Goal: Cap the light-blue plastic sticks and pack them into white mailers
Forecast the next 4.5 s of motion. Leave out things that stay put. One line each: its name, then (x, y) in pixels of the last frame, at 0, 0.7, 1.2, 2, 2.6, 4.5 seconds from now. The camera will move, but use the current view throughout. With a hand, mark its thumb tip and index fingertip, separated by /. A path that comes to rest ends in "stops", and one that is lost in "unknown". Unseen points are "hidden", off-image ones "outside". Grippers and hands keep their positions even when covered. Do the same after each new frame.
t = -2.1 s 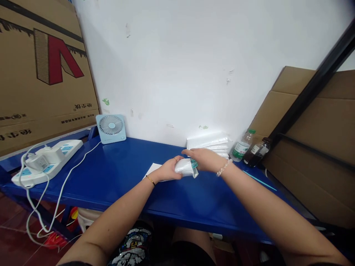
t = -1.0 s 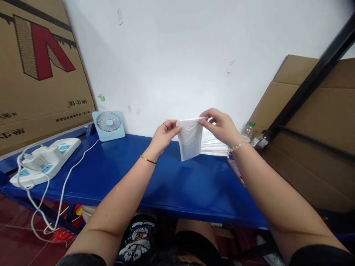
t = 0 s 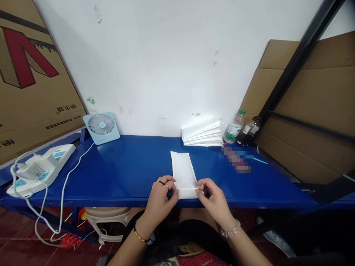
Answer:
white bubble mailer: (184, 174) (186, 176) (163, 144) (159, 135) stops
white bubble mailer: (201, 124) (201, 124) (201, 124) (201, 124) (183, 134) (137, 138)
left hand: (176, 191)/(175, 196) (184, 204)/(187, 195) (156, 148)/(156, 149) (142, 138)/(134, 132) (179, 152)/(168, 128) (116, 148)/(124, 131)
right hand: (199, 190)/(196, 187) (197, 202)/(195, 196) (222, 186)/(220, 178) (221, 118)/(225, 118) (195, 124)/(199, 117) (180, 159)/(175, 152)

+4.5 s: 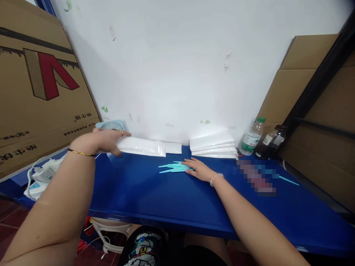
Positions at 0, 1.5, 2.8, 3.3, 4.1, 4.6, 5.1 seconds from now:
white bubble mailer: (141, 147) (145, 154) stops
left hand: (120, 156)/(130, 139) (180, 158)/(181, 157) (178, 162)/(179, 162) (177, 167)/(177, 168) (180, 165)/(182, 160) (184, 164)/(183, 163) (180, 169)/(178, 165)
right hand: (186, 172)/(182, 163) (198, 162)/(198, 161) (203, 161)/(200, 160) (186, 166)/(185, 167) (195, 166)/(195, 167) (194, 169)/(195, 170) (199, 164)/(200, 164)

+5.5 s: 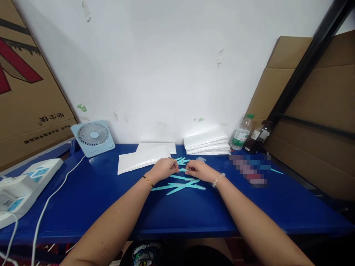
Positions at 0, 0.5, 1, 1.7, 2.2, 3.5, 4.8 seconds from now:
left hand: (180, 171)/(176, 172) (179, 175)/(177, 169) (177, 165)/(175, 166) (188, 179)/(184, 179) (180, 164)/(176, 166) (187, 187)/(184, 184) (174, 157)/(174, 158)
right hand: (186, 173)/(188, 174) (198, 161)/(198, 161) (192, 164)/(194, 169) (195, 178)/(196, 176) (200, 162)/(203, 163) (196, 159)/(198, 163) (194, 155)/(192, 156)

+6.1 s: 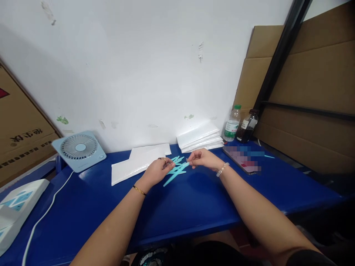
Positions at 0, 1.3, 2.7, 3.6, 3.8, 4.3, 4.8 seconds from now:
light-blue plastic stick: (177, 172) (185, 187) stops
light-blue plastic stick: hidden (177, 164) (178, 182) stops
light-blue plastic stick: hidden hidden (176, 163) (177, 171) stops
left hand: (174, 167)/(173, 167) (169, 165)/(168, 169) (168, 166)/(167, 169) (172, 168)/(171, 169) (166, 167)/(166, 164) (165, 166)/(165, 167) (168, 160)/(168, 165)
right hand: (189, 165)/(188, 163) (188, 163)/(187, 164) (189, 157)/(189, 156) (190, 162)/(190, 163) (196, 158)/(197, 159) (197, 163)/(196, 163) (191, 154)/(190, 154)

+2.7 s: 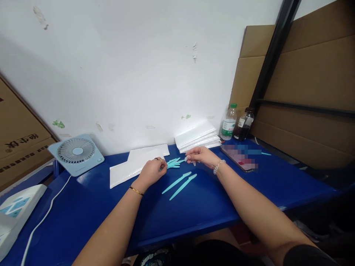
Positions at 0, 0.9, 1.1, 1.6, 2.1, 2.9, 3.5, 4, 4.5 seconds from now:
light-blue plastic stick: (175, 163) (176, 172) stops
light-blue plastic stick: hidden hidden hidden hidden (172, 156) (176, 173) (177, 188) stops
left hand: (166, 167)/(165, 170) (170, 169)/(169, 170) (165, 168)/(165, 165) (164, 167)/(163, 168) (166, 161)/(166, 166) (173, 169)/(170, 175) (163, 166)/(163, 168) (164, 163)/(163, 165) (169, 166)/(168, 168)
right hand: (187, 158)/(187, 156) (188, 162)/(189, 163) (194, 158)/(195, 159) (196, 163)/(194, 163) (189, 154)/(188, 154) (186, 167)/(184, 167) (190, 162)/(188, 162) (186, 153)/(188, 155) (181, 159)/(184, 162)

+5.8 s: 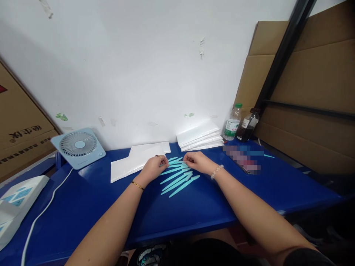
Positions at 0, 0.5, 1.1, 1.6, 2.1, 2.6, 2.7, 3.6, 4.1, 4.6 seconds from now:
light-blue plastic stick: hidden hidden hidden hidden hidden (170, 161) (170, 161) (169, 162) (169, 158) (171, 154)
left hand: (169, 165)/(168, 166) (167, 166)/(167, 164) (165, 162)/(164, 166) (166, 162)/(164, 166) (166, 162)/(165, 166) (165, 164)/(166, 163) (162, 164)/(164, 162) (161, 163)/(161, 165) (162, 160)/(163, 160) (165, 159)/(167, 159)
right hand: (186, 163)/(185, 164) (199, 153)/(198, 155) (198, 163)/(197, 162) (191, 160)/(191, 160) (191, 159)/(188, 160) (198, 155)/(196, 155) (199, 154)/(197, 154) (175, 153)/(171, 154) (181, 156)/(178, 157) (187, 145)/(190, 141)

